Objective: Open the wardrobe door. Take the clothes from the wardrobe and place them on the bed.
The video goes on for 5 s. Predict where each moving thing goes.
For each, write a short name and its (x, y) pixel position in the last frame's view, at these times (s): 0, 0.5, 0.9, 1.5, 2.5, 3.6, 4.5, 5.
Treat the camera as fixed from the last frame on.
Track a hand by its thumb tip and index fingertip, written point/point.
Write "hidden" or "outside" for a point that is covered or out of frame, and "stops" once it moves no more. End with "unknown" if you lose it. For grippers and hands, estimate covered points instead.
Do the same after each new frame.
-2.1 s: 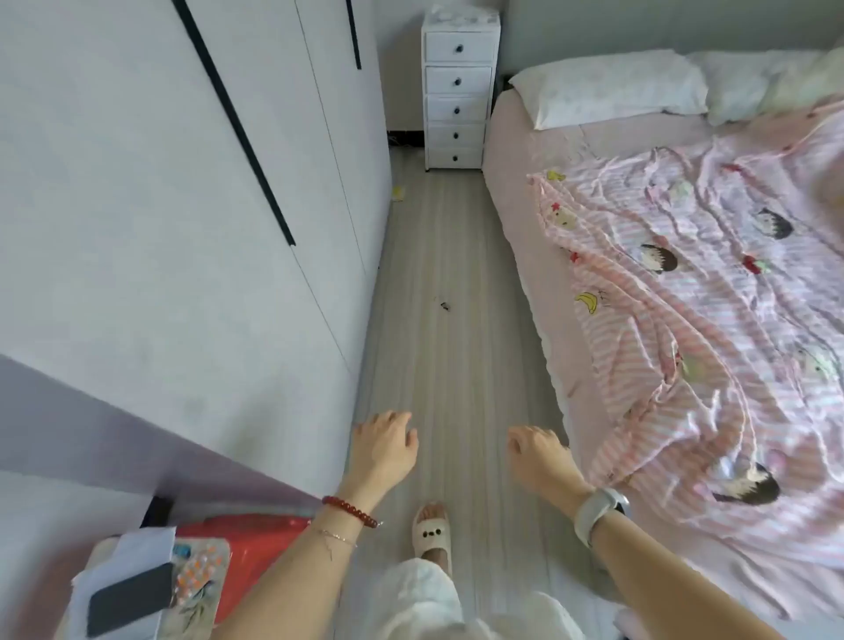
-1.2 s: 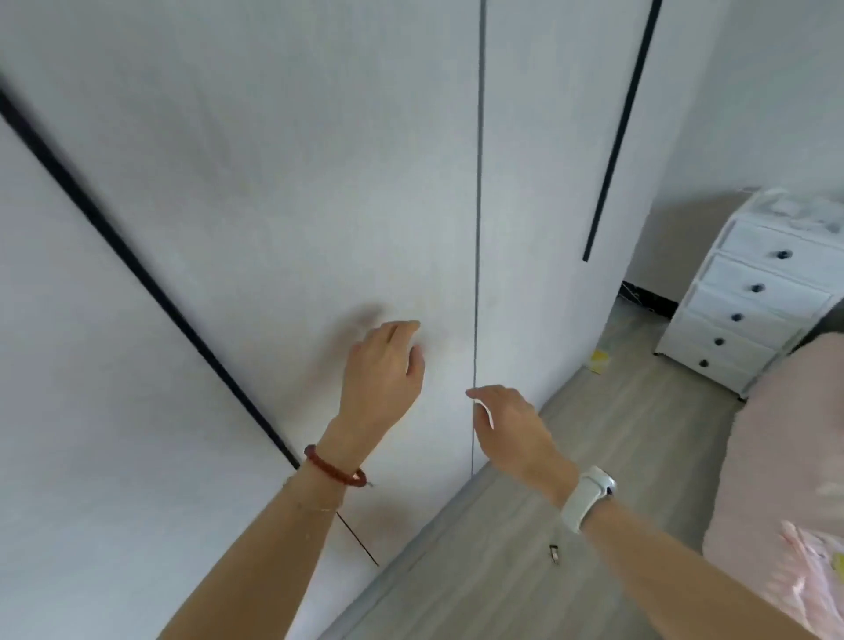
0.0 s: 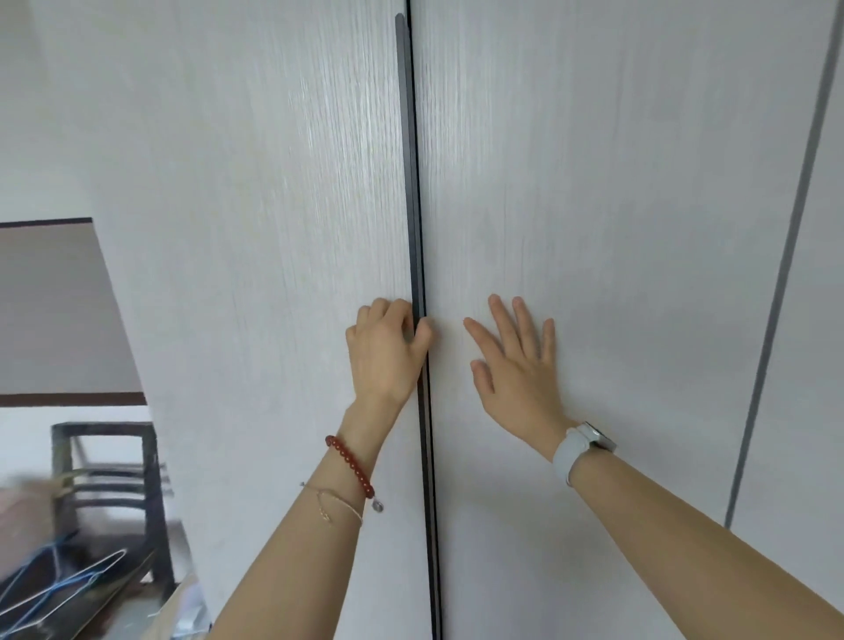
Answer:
wardrobe door with long black handle: (264, 290) (183, 346) outside outside (127, 519) hidden hidden hidden
plain wardrobe door: (607, 290) (607, 290) (607, 290) (607, 290) (590, 381) outside outside outside
left hand: (420, 317)/(411, 333) (193, 444)/(182, 473) outside outside (459, 410)/(443, 361) outside (660, 491)/(675, 458) (576, 424)/(579, 411)
right hand: (476, 358)/(470, 316) (256, 603)/(250, 557) outside outside (510, 481)/(508, 425) outside (809, 630)/(801, 568) (614, 419)/(623, 411)

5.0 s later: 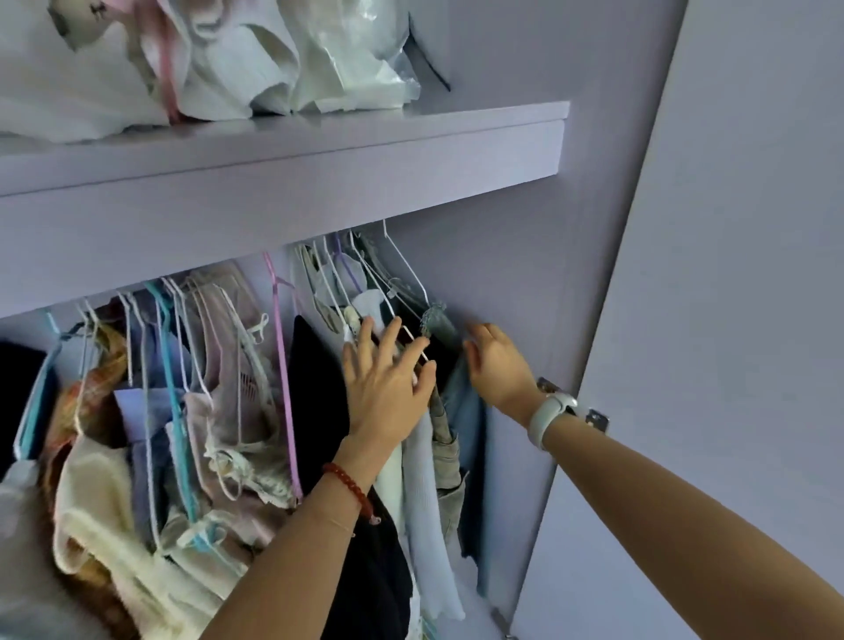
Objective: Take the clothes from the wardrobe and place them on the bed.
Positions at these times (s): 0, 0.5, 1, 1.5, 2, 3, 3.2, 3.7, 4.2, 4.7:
denim jacket on hanger: (464, 422) (442, 415) (462, 417) (538, 500) outside hidden hidden hidden hidden hidden
left hand: (429, 366)/(424, 343) (410, 370)/(408, 353) (411, 370)/(410, 348) (450, 354)/(448, 305) (648, 599)/(644, 589) unknown
right hand: (467, 340)/(468, 323) (429, 298)/(440, 300) (465, 294)/(470, 294) (602, 457)/(589, 449) outside unknown

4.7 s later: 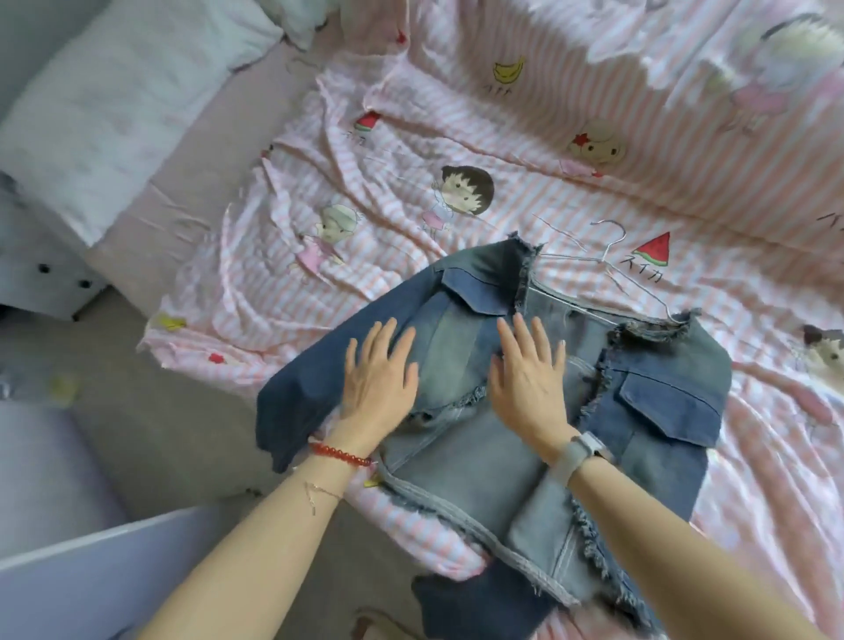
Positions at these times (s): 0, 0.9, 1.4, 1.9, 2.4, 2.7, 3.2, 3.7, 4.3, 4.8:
camouflage pants on hanger: hidden hidden hidden hidden hidden outside outside (121, 463) (288, 289) (305, 304)

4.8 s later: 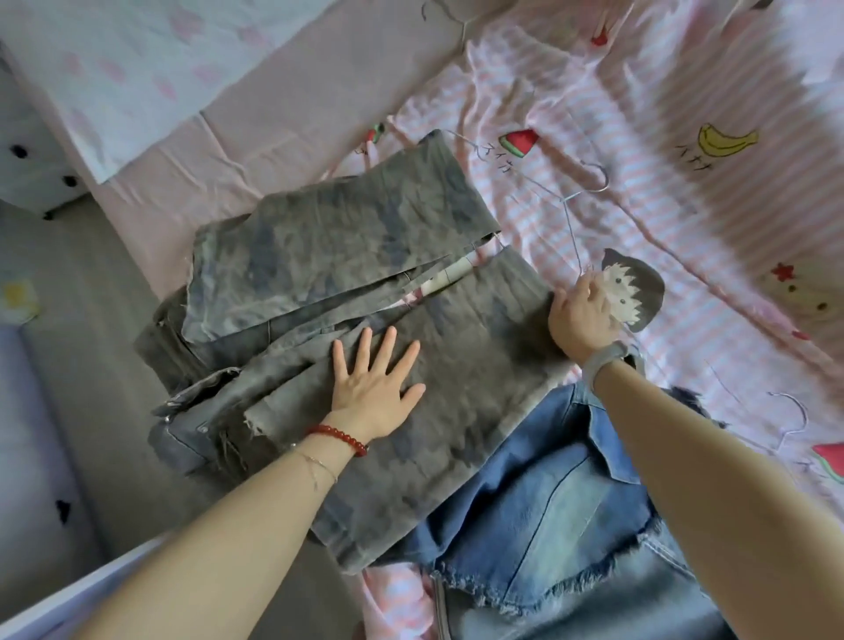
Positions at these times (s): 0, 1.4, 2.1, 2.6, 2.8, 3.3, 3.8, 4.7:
camouflage pants on hanger: (369, 350) hidden hidden hidden hidden hidden (410, 356) (410, 356)

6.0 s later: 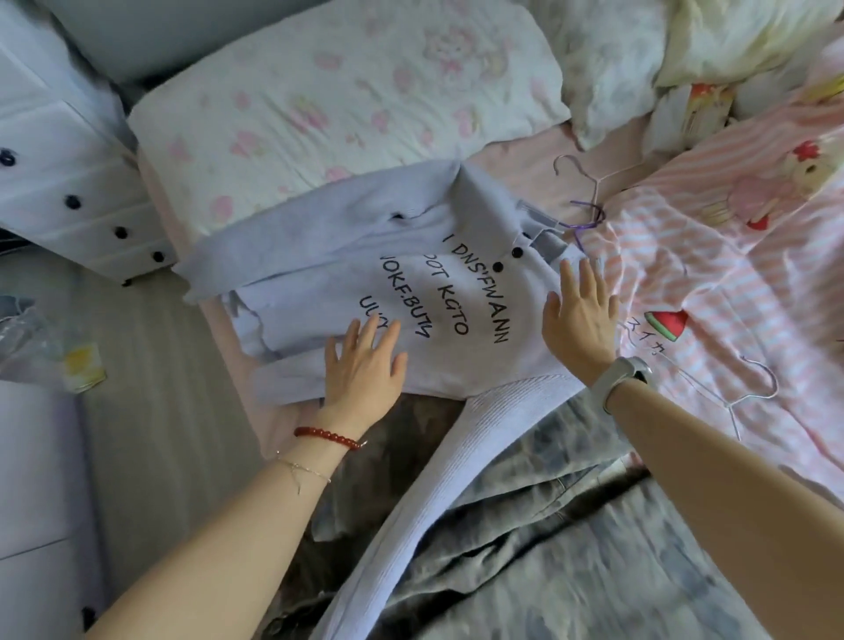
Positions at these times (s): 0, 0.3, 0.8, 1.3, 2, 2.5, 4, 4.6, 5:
left hand: (401, 348)/(394, 313) (296, 444)/(280, 393) outside unknown
right hand: (555, 294)/(568, 262) (421, 397)/(421, 350) outside unknown

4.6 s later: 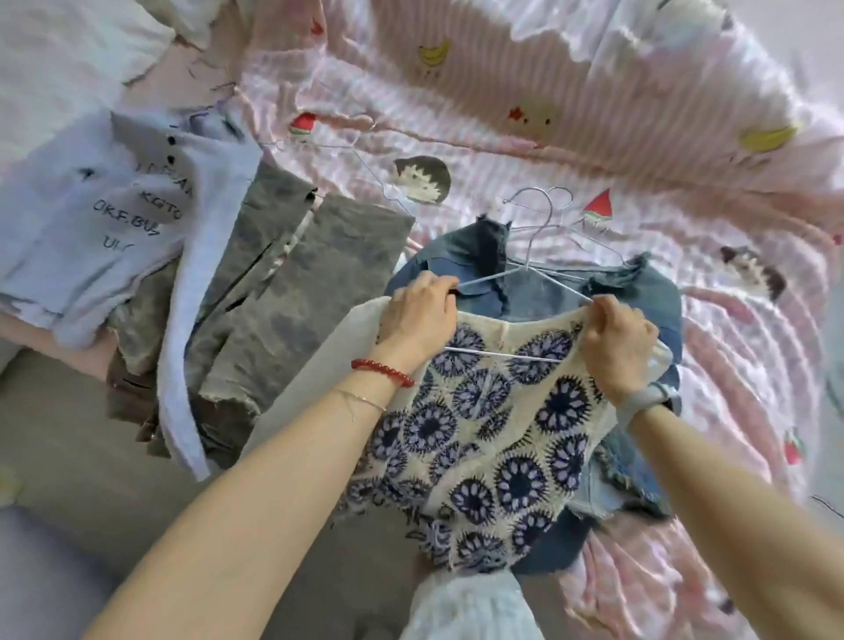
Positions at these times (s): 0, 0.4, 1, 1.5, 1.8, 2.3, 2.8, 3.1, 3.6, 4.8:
blue and white crochet cardigan on hanger: (475, 422) (517, 367) (473, 376) stops
left hand: (446, 286)/(453, 273) (486, 295)/(483, 257) (392, 301)/(377, 263) outside outside unknown
right hand: (600, 306)/(590, 312) (643, 238)/(633, 236) (475, 261)/(485, 225) outside outside unknown

